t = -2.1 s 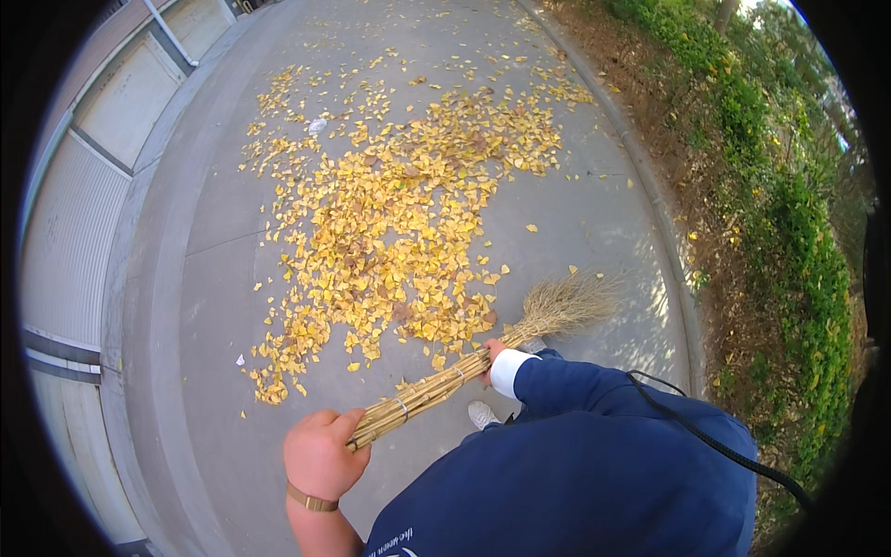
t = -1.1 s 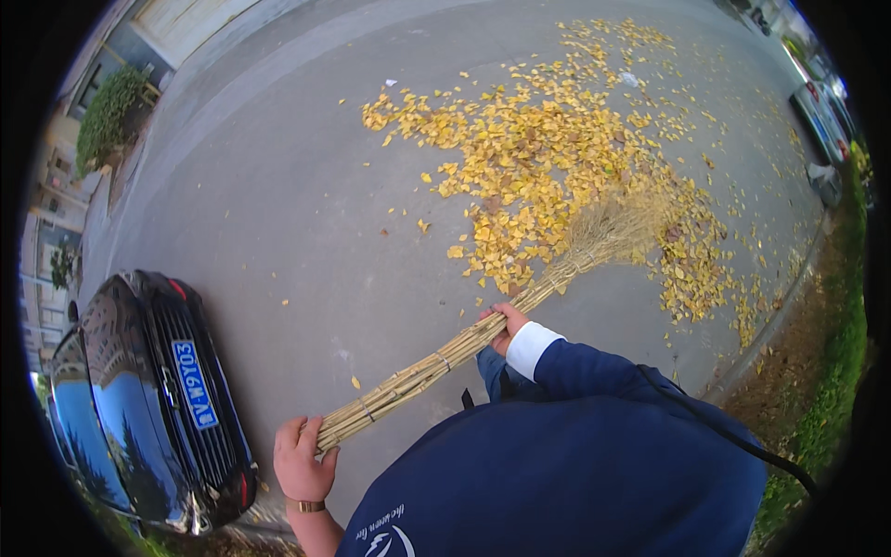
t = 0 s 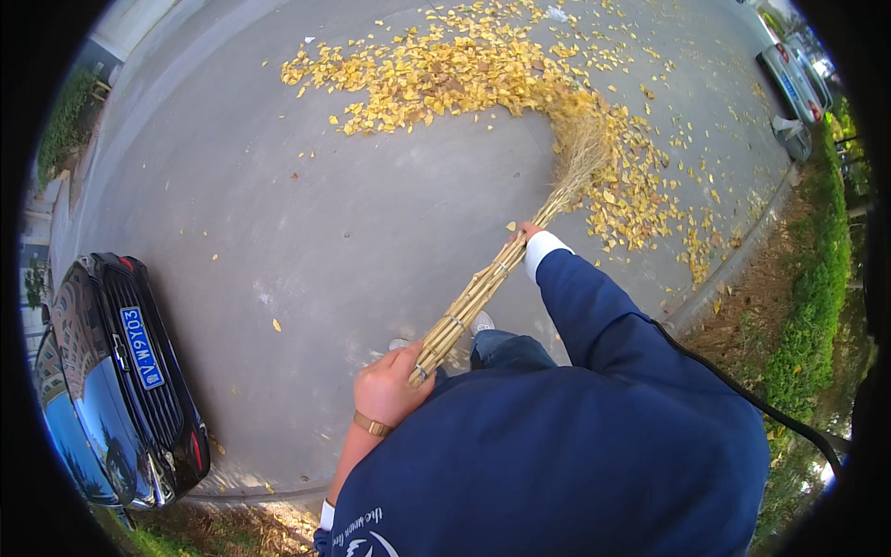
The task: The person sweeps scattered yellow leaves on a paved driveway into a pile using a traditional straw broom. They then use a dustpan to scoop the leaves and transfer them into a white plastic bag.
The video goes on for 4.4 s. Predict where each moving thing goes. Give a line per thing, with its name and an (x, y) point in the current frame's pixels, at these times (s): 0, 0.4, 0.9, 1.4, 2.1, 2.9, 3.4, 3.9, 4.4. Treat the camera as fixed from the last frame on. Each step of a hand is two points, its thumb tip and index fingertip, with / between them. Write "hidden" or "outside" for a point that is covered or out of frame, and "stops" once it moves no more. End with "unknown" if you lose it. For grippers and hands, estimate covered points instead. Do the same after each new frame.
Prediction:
straw broom: (522, 241) (425, 239) (258, 215) (390, 85) (230, 78) outside (222, 25) outside outside
pile of yellow leaves: (529, 91) (518, 65) (393, 15) outside outside outside outside outside outside
left hand: (417, 378)/(411, 356) (327, 443)/(309, 425) (224, 353)/(216, 331) (275, 143)/(277, 123) (199, 106)/(186, 98) (275, 3)/outside (183, 33)/(177, 28) outside outside
right hand: (516, 226)/(511, 234) (411, 235)/(407, 244) (261, 237)/(268, 244) (418, 98)/(414, 106) (228, 105)/(231, 109) (393, 7)/(390, 12) (216, 48)/(217, 52) (280, 15)/(278, 19) outside

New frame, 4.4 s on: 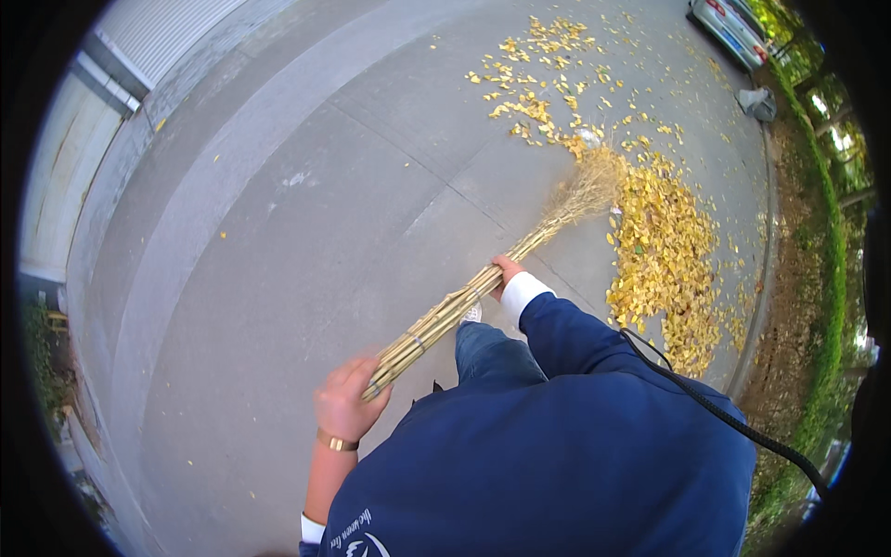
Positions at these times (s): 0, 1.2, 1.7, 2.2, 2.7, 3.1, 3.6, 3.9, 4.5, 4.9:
straw broom: (494, 274) (582, 106) (603, 162) (591, 174) (666, 95) (676, 101) (686, 205) (710, 192) (741, 201) (734, 288)
pile of yellow leaves: (661, 244) (674, 227) (674, 227) (674, 227) (718, 137) (707, 191) stops
left hand: (386, 383)/(377, 362) (481, 61)/(484, 53) (559, 56)/(562, 61) (618, 89)/(625, 104) (641, 30)/(650, 34) (644, 30)/(652, 36) (696, 130)/(700, 142) (721, 121)/(721, 126) (727, 121)/(728, 126) (754, 218)/(751, 226)
right hand: (494, 258)/(489, 263) (573, 123)/(571, 128) (593, 194)/(588, 189) (563, 216)/(563, 211) (657, 106)/(651, 108) (669, 119)/(663, 120) (663, 241)/(658, 239) (689, 206)/(682, 202) (731, 202)/(723, 212) (711, 310)/(708, 307)

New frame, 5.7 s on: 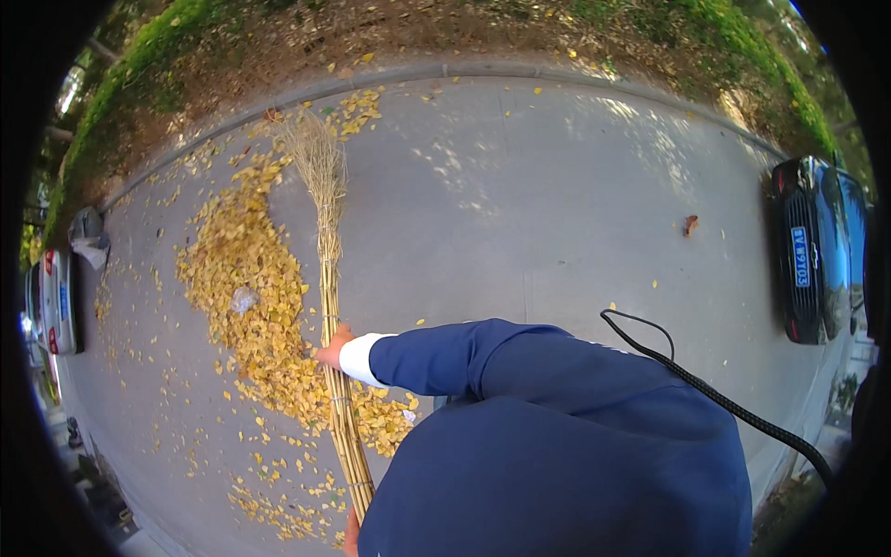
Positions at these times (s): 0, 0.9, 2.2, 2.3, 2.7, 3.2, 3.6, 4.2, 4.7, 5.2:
straw broom: (333, 345) (716, 243) (279, 230) (277, 228) (287, 174) (198, 205) (201, 202) (178, 210) (274, 323) (513, 389)
pile of yellow leaves: (253, 292) (612, 124) (177, 182) (237, 282) (237, 282) (223, 268) (245, 295) (245, 295) (193, 368) (239, 402)
left hand: (376, 517)/(358, 502) (704, 225)/(693, 218) (329, 362)/(313, 352) (310, 376)/(300, 364) (208, 267)/(211, 259) (167, 274)/(173, 278) (158, 281)/(168, 291) (190, 275)/(187, 288) (436, 360)/(414, 397) (626, 206)/(648, 243)
right hand: (322, 352)/(344, 335) (706, 247)/(701, 252) (276, 237)/(294, 225) (275, 238)/(295, 225) (310, 177)/(312, 187) (217, 223)/(220, 217) (217, 214)/(223, 220) (194, 218)/(201, 221) (289, 322)/(296, 322) (538, 379)/(539, 371)

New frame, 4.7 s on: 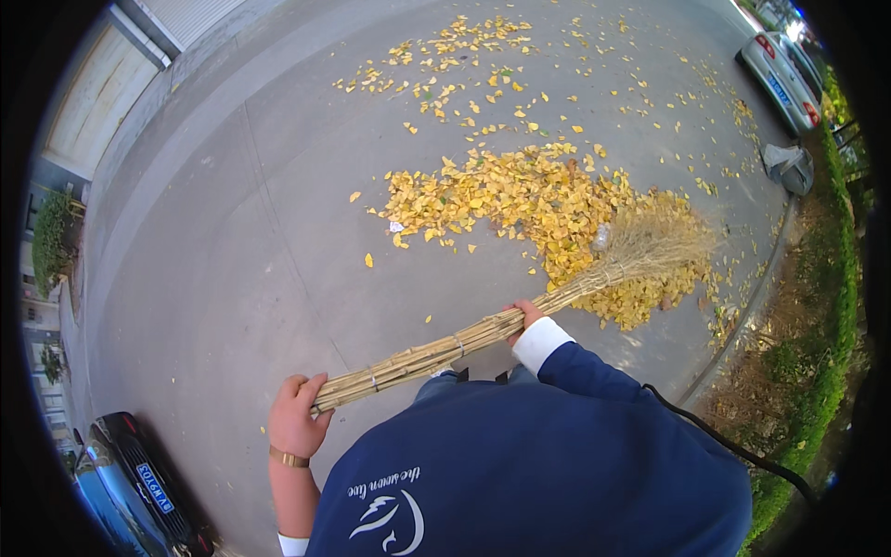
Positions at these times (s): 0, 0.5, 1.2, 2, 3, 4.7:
straw broom: (511, 320) (288, 373) (535, 297) (372, 403) (538, 353) (293, 78)
pile of yellow leaves: (578, 223) (505, 222) (654, 233) (646, 284) (696, 279) (656, 237)
left hand: (328, 410)/(324, 380) (280, 542)/(257, 529) (426, 387)/(423, 360) outside (355, 446)/(349, 422) (196, 120)/(199, 108)
right hand: (516, 300)/(509, 304) (285, 371)/(287, 376) (521, 285)/(517, 291) (355, 389)/(356, 395) (526, 331)/(521, 335) (302, 95)/(300, 99)

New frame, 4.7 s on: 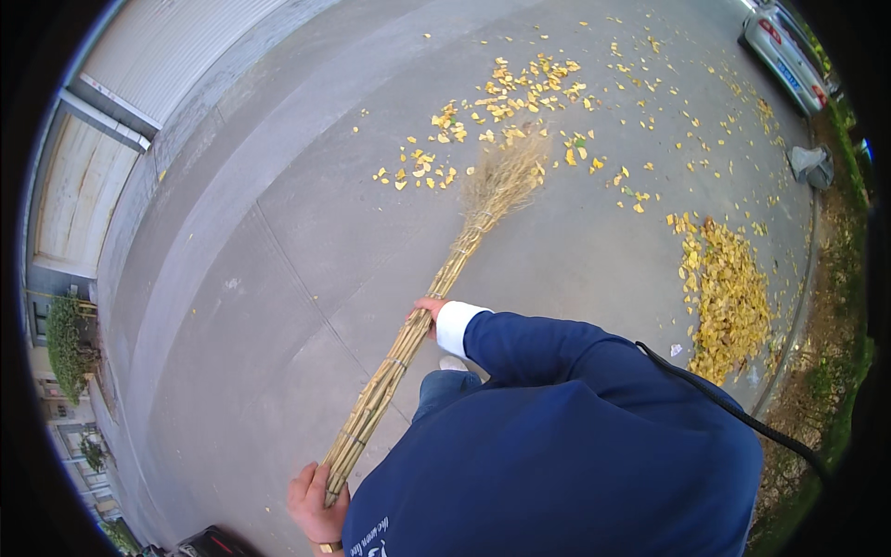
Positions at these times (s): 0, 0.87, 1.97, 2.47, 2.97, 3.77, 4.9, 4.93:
straw broom: (423, 315) (465, 203) (404, 79) (521, 60) (401, 16) outside outside outside
left hand: (337, 486)/(325, 468) (333, 233)/(336, 217) (320, 76)/(326, 61) (418, 42)/(428, 31) (348, 22)/(349, 11) outside outside outside
right hand: (417, 303)/(414, 307) (491, 215)/(486, 218) (403, 104)/(400, 111) (534, 87)/(531, 89) (400, 33)/(399, 37) (516, 18)/(512, 20) (512, 7)/(510, 11) (526, 11)/(523, 15)

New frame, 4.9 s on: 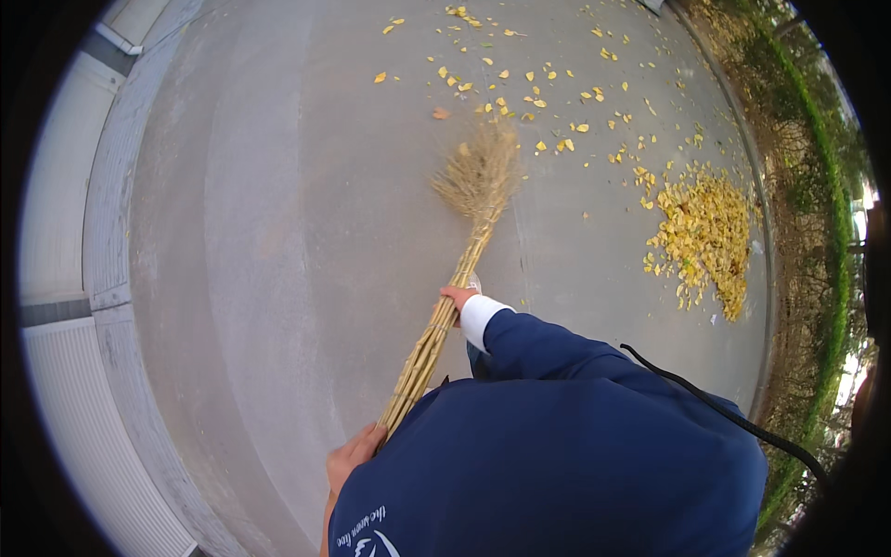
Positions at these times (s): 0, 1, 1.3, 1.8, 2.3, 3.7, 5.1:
straw broom: (450, 301) (327, 112) (438, 74) outside outside (456, 20) outside
left hand: (392, 450)/(383, 428) (279, 194)/(269, 176) (339, 85)/(340, 79) (319, 8)/outside outside outside outside
right hand: (441, 288)/(442, 294) (318, 133)/(322, 143) (442, 98)/(439, 106) (391, 19)/(387, 25) outside/(394, 1) (426, 38)/(423, 46) outside

